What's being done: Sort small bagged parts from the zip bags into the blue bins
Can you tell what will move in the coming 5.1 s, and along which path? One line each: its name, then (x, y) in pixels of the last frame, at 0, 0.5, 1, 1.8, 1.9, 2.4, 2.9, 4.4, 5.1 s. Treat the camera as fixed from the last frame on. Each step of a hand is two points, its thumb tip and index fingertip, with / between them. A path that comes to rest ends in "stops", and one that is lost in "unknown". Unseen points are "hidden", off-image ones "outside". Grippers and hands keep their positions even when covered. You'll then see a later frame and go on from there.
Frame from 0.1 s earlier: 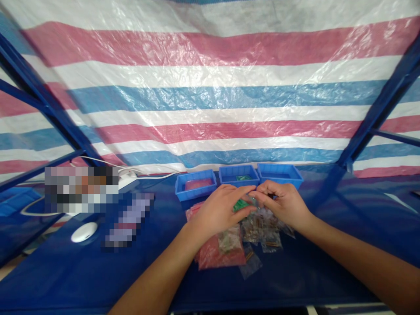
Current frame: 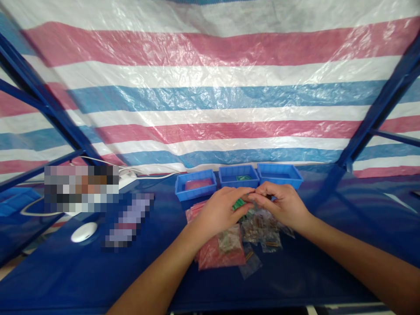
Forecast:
small clear bag of brown parts: (253, 197) (248, 188) (247, 186) (242, 186) (243, 186) (246, 195) (248, 183) hidden hidden
left hand: (253, 207)/(256, 193) (248, 194)/(249, 182) (246, 197)/(247, 187) (249, 195)/(243, 176) (249, 195)/(243, 176) (249, 203)/(247, 180) (248, 192)/(243, 178) (241, 195)/(244, 191) (240, 196)/(243, 193)
right hand: (252, 198)/(258, 203) (251, 196)/(249, 189) (251, 196)/(251, 186) (254, 193)/(253, 182) (253, 194)/(252, 184) (251, 199)/(250, 195) (252, 196)/(253, 193) (269, 183)/(267, 175) (252, 224)/(245, 209)

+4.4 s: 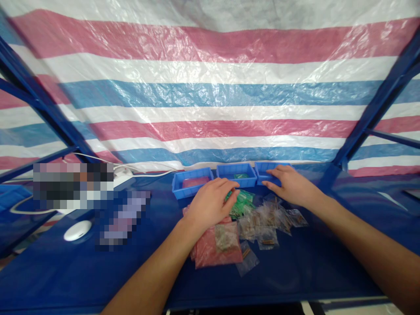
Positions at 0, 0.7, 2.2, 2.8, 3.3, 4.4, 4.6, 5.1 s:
small clear bag of brown parts: hidden (257, 206) (245, 191) (242, 197) (243, 197) (245, 189) (246, 187) (246, 186)
left hand: (239, 194)/(242, 190) (238, 194)/(241, 191) (245, 191)/(246, 191) (241, 205)/(243, 201) (242, 206)/(243, 203) (247, 195)/(248, 195) stops
right hand: (266, 182)/(265, 174) (249, 222)/(242, 207) (248, 197)/(247, 189) (246, 199)/(246, 194) (247, 198)/(244, 191) (250, 196)/(248, 185) stops

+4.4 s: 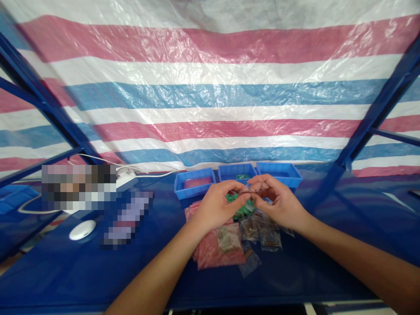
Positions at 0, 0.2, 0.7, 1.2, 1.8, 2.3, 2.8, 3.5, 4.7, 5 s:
left hand: (249, 196)/(249, 195) (247, 197)/(251, 193) (246, 197)/(250, 194) (246, 196)/(249, 189) (242, 197)/(245, 191) (238, 191)/(247, 192) (250, 195)/(250, 185) (249, 194)/(248, 192) (240, 195)/(243, 192) (244, 192)/(246, 186)

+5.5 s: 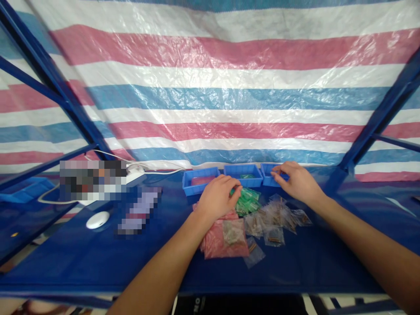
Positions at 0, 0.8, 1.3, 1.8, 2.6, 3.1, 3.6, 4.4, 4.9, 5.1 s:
small bag of green parts: hidden hidden hidden hidden (252, 198) (252, 196) (251, 182) (257, 184) (255, 181) (255, 180)
left hand: (242, 188)/(242, 189) (237, 189)/(241, 187) (240, 190)/(242, 189) (241, 189)/(243, 188) (245, 193)/(247, 192) (248, 195)/(250, 186) (250, 189)/(247, 175) (255, 191)/(253, 177) (254, 188)/(247, 174) (252, 188)/(248, 176)
right hand: (275, 173)/(273, 172) (253, 215)/(242, 205) (254, 214)/(244, 201) (257, 204)/(249, 199) (253, 210)/(244, 196) (256, 197)/(249, 196) (258, 191)/(257, 179) (257, 195)/(257, 185) (259, 191)/(258, 180) (258, 192)/(259, 182)

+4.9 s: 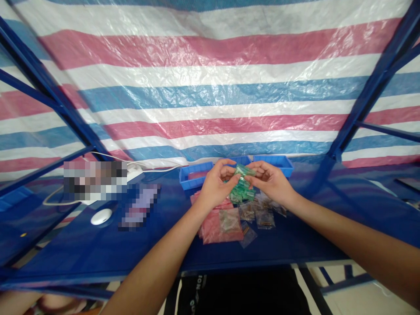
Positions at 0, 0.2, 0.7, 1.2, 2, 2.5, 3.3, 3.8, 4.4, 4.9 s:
small bag of green parts: (244, 171) (244, 170) (243, 172) (242, 178) (242, 166) (242, 173) (224, 158) hidden hidden hidden
left hand: (243, 177)/(237, 166) (242, 177)/(239, 167) (238, 179)/(240, 164) (234, 182)/(243, 180) (239, 180)/(244, 173) (238, 179)/(238, 166) (229, 177)/(228, 163) (232, 180)/(232, 174) (233, 178)/(232, 177) (235, 180)/(236, 179)
right hand: (247, 179)/(248, 171) (247, 180)/(248, 172) (248, 179)/(247, 173) (248, 180)/(246, 180) (252, 175)/(245, 175) (250, 179)/(249, 176) (249, 178)/(243, 170) (244, 189)/(238, 185) (243, 198)/(241, 198) (244, 197)/(239, 194)

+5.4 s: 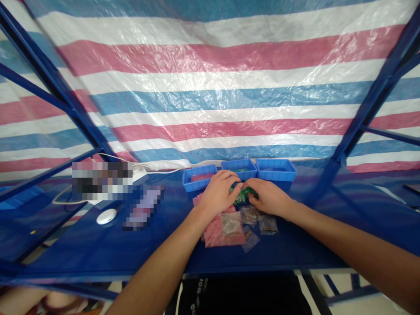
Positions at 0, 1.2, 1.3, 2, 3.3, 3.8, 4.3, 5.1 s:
small bag of green parts: (244, 192) (244, 180) (245, 179) (247, 177) (240, 178) (242, 179) (243, 178) (240, 174)
left hand: (241, 185)/(244, 183) (243, 182)/(245, 173) (243, 182)/(245, 172) (243, 184)/(244, 174) (248, 188)/(246, 179) (246, 185)/(243, 187) (246, 184)/(245, 180) (240, 178)/(240, 174)
right hand: (253, 194)/(243, 191) (248, 186)/(247, 175) (248, 185)/(248, 176) (249, 184)/(250, 175) (250, 185)/(246, 180) (249, 186)/(248, 176) (250, 182)/(250, 179) (252, 179)/(249, 174)

